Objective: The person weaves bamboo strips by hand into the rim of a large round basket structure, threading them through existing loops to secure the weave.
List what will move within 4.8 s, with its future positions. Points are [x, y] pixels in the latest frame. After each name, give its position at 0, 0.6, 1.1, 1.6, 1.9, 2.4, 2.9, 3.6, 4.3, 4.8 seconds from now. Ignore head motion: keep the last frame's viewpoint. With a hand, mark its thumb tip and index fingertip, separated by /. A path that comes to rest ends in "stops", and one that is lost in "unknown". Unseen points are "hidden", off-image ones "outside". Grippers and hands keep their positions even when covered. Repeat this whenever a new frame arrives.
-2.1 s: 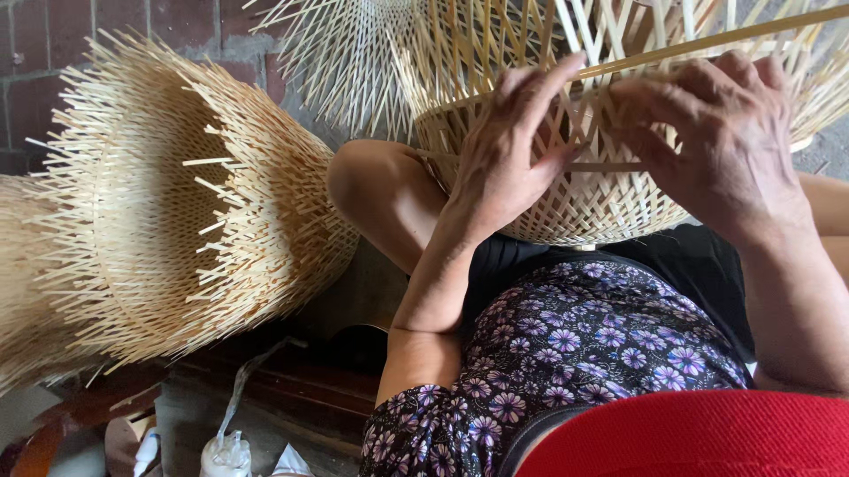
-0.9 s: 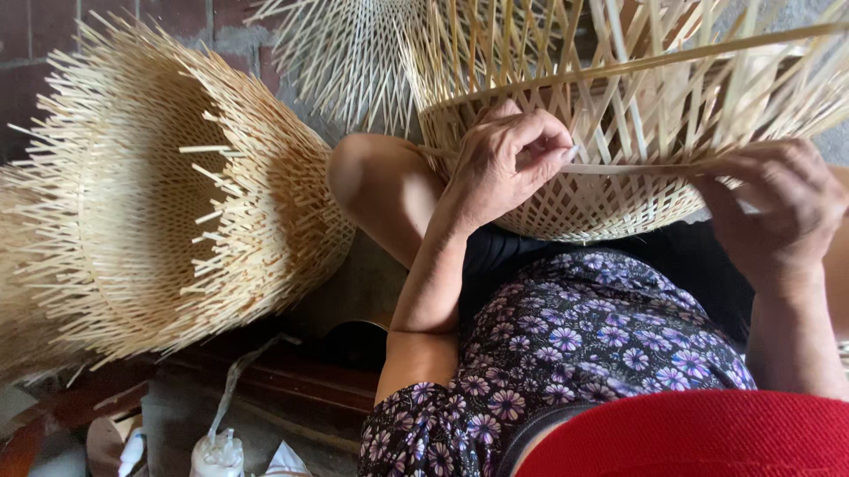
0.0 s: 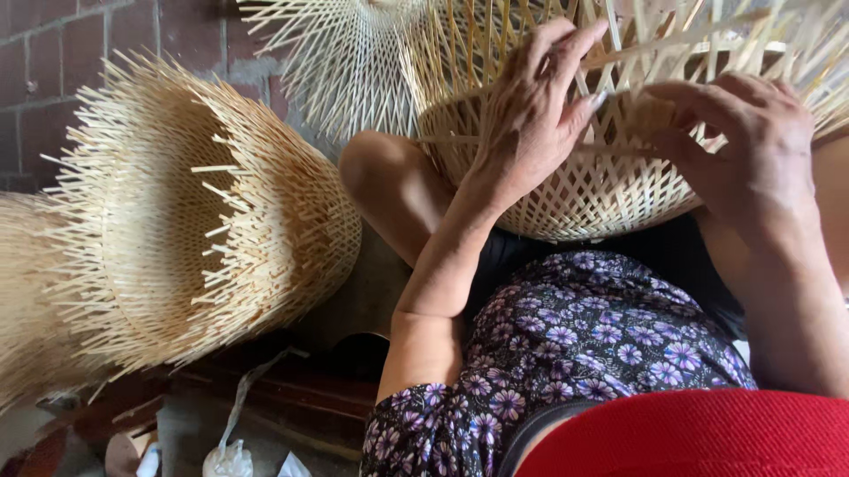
large round unfinished bamboo basket: [604, 103] [619, 109] [619, 105] [616, 112] [625, 114] [620, 110] [633, 114] [638, 111] [644, 120] [649, 114]
long thin bamboo strip: [690, 37] [709, 42] [700, 121] [712, 66] [719, 78] [729, 91] [729, 166] [727, 153] [740, 148] [747, 150]
left hand: [597, 93]/[593, 25] [602, 85]/[596, 77] [597, 103]/[599, 80] [600, 103]/[607, 37] [612, 117]/[616, 85] [632, 104]/[626, 62] [631, 107]/[648, 85] [649, 128]/[656, 72] [639, 124]/[660, 77] [665, 104]/[687, 78]
right hand: [649, 137]/[656, 99] [631, 120]/[639, 90] [688, 75]/[682, 83] [660, 110]/[653, 101] [672, 131]/[662, 108] [682, 143]/[680, 128] [716, 123]/[717, 101] [689, 152]/[686, 144] [697, 145]/[687, 134] outside/[776, 87]

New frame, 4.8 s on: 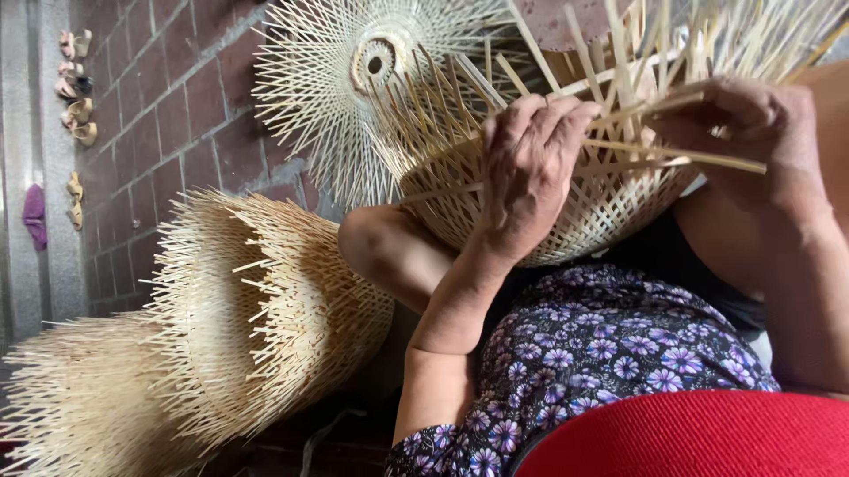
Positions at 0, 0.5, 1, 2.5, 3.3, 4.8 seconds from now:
large round unfinished bamboo basket: [570, 140] [575, 148] [585, 141] [571, 147] [566, 148] [533, 154]
long thin bamboo strip: [670, 152] [658, 139] [690, 123] [666, 92] [651, 129] [613, 129]
left hand: [586, 127]/[589, 106] [598, 132]/[578, 76] [601, 119]/[605, 95] [578, 135]/[578, 108] [568, 136]/[556, 114] [539, 162]/[493, 109]
right hand: [753, 70]/[677, 91] [630, 158]/[632, 147] [635, 139]/[635, 114] [594, 108]/[597, 98] [588, 123]/[588, 113] [555, 130]/[560, 105]

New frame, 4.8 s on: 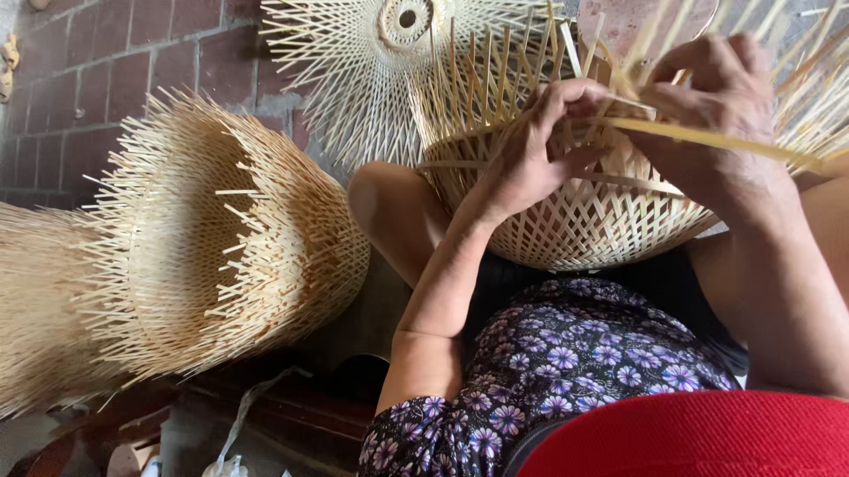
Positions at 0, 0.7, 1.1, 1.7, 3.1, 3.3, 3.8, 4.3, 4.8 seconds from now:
long thin bamboo strip: [703, 138] [688, 104] [674, 112] [690, 127] [691, 104] [702, 98] [691, 110] [647, 110] [653, 106]
left hand: [606, 156]/[588, 86] [603, 149]/[589, 102] [600, 134]/[584, 129] [605, 148]/[594, 91] [605, 149]/[584, 88] [604, 147]/[587, 89] [603, 151]/[586, 90] [547, 101]/[542, 79] [592, 90]/[581, 88]
right hand: [630, 127]/[644, 103] [623, 118]/[631, 112] [611, 118]/[617, 99] [620, 121]/[633, 107] [763, 129]/[786, 117] [760, 131]/[790, 121] [752, 122]/[772, 121] [727, 87]/[739, 99] [739, 93]/[745, 101]

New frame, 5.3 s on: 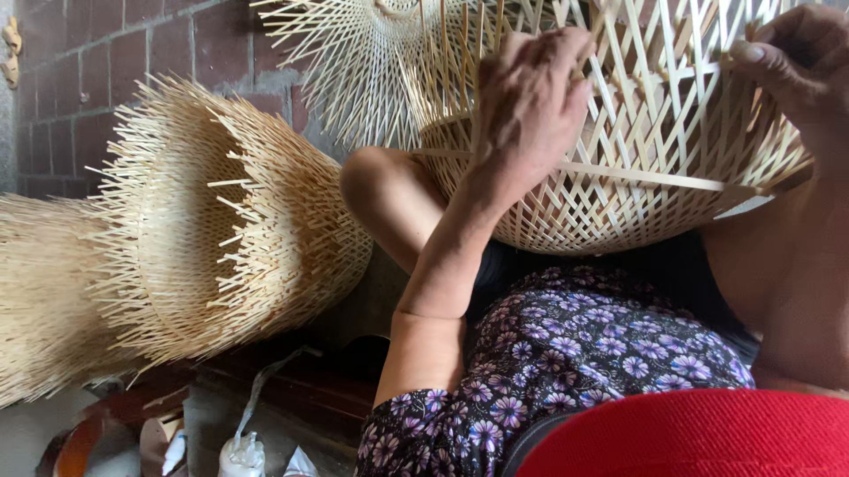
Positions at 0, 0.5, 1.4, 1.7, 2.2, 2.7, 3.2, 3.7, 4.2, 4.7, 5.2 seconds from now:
large round unfinished bamboo basket: [613, 122] [612, 115] [625, 121] [625, 123] [637, 122] [650, 115] [664, 91] [627, 126] [617, 123] [611, 128] [610, 116]
long thin bamboo strip: [663, 74] [666, 70] [676, 74] [677, 71] [687, 67] [683, 79] [674, 91] [645, 101] [651, 98] [646, 105] [653, 103]
left hand: [580, 75]/[581, 52] [594, 55]/[583, 46] [636, 38]/[619, 14] [617, 67]/[629, 20] [635, 76]/[620, 63] [646, 59]/outside [663, 5]/outside [595, 109]/[585, 89] [589, 91]/[585, 80] [576, 94]/[576, 81] [598, 109]/[580, 111]
right hand: [748, 58]/[755, 68] [740, 52]/[755, 63] [740, 53]/[752, 71] [739, 56]/[754, 76] [744, 54]/[752, 64] [736, 60]/[742, 65] [752, 56]/[762, 69] [748, 103]/[719, 107] [793, 102]/[727, 89] [730, 82]/[713, 118] [726, 68]/[714, 89]

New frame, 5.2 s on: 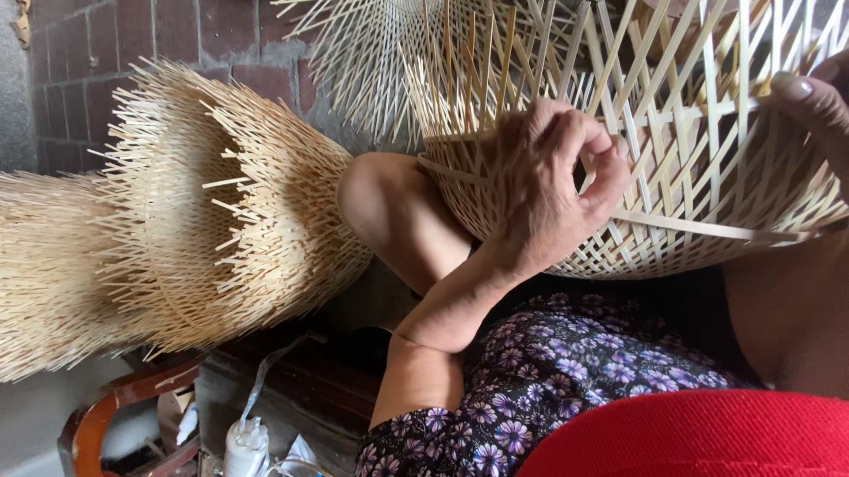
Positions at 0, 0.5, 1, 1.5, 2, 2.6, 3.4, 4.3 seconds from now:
large round unfinished bamboo basket: [630, 139] [625, 134] [621, 147] [667, 145] [675, 145] [679, 144] [664, 144] [661, 133]
long thin bamboo strip: [683, 114] [662, 111] [695, 111] [714, 102] [724, 102] [725, 99] [697, 107] hidden
left hand: [614, 154]/[592, 159] [515, 144]/[507, 144] [656, 103]/[657, 82] [655, 86]/[669, 59] [711, 74]/[691, 64] [741, 75]/outside [666, 187]/[658, 89] [645, 193]/[636, 100]
right hand: [771, 85]/[754, 100] [759, 97]/[751, 113] [771, 93]/[784, 106] [778, 86]/[791, 86] [774, 89]/[791, 85] [771, 88]/[792, 86] [756, 93]/[776, 94] outside

